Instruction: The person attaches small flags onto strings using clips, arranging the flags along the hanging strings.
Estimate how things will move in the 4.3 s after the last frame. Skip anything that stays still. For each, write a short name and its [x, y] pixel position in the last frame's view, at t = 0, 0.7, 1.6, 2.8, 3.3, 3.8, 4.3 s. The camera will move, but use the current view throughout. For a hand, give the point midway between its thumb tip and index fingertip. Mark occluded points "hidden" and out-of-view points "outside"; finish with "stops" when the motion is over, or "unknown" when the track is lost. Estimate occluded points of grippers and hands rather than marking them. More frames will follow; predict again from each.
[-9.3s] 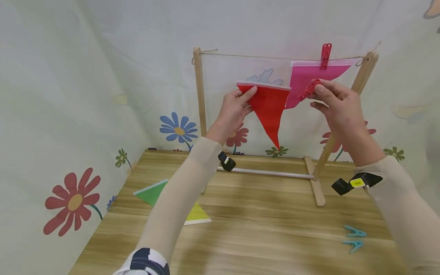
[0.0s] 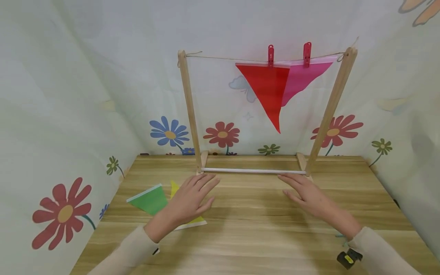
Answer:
yellow triangular flag: [180, 206] [180, 206] [182, 204] [189, 204] [191, 206] [192, 204] [187, 201]
blue clip: [347, 227] [347, 227] [347, 227] [347, 227] [342, 217] [346, 219] [346, 218]
left hand: [213, 187] [196, 204] [192, 218] [190, 217] [193, 217] [194, 215] [194, 212]
right hand: [275, 183] [280, 191] [312, 195] [329, 209] [332, 213] stops

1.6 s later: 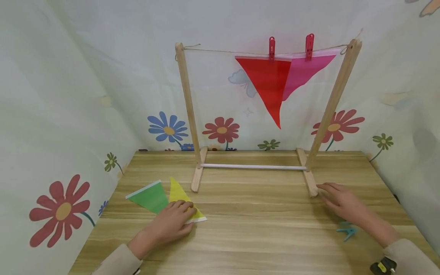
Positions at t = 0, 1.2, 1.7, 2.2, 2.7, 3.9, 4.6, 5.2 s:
yellow triangular flag: [181, 202] [188, 202] [190, 204] [191, 202] [187, 199] [190, 197] stops
blue clip: [346, 225] [346, 225] [342, 213] [346, 215] [346, 213] [347, 205] [347, 194] [338, 193]
left hand: [192, 215] [190, 213] [192, 213] [194, 211] [194, 208] [189, 201] stops
right hand: [312, 190] [329, 204] [332, 209] [332, 210] [330, 209] [333, 200] [334, 189] [329, 184]

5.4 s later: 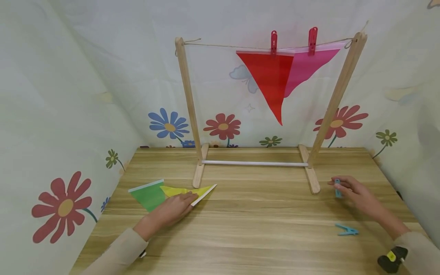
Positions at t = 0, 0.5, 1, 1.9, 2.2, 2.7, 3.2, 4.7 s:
yellow triangular flag: [189, 193] [187, 192] [197, 189] [201, 178] [205, 171] [210, 169] [215, 167] [226, 152]
blue clip: [338, 188] [331, 184] [324, 179] [311, 170] [306, 168] [304, 162] [301, 156] [295, 135]
green triangular flag: [149, 196] [149, 196] [147, 200] [138, 200] stops
right hand: [327, 181] [322, 178] [317, 176] [306, 168] [303, 165] [302, 160] [300, 155] [292, 136]

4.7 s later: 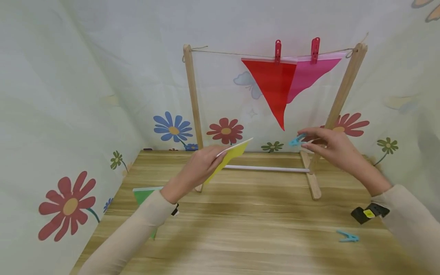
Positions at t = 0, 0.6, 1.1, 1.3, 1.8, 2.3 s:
yellow triangular flag: [229, 155] [231, 150] [236, 142] [238, 141] [238, 127] [239, 107]
blue clip: [297, 141] [293, 130] [284, 124] [281, 122] [277, 113] [277, 88]
left hand: [224, 153] [228, 144] [231, 136] [233, 133] [231, 116] [233, 94]
right hand: [295, 142] [292, 131] [285, 125] [281, 122] [277, 111] [280, 83]

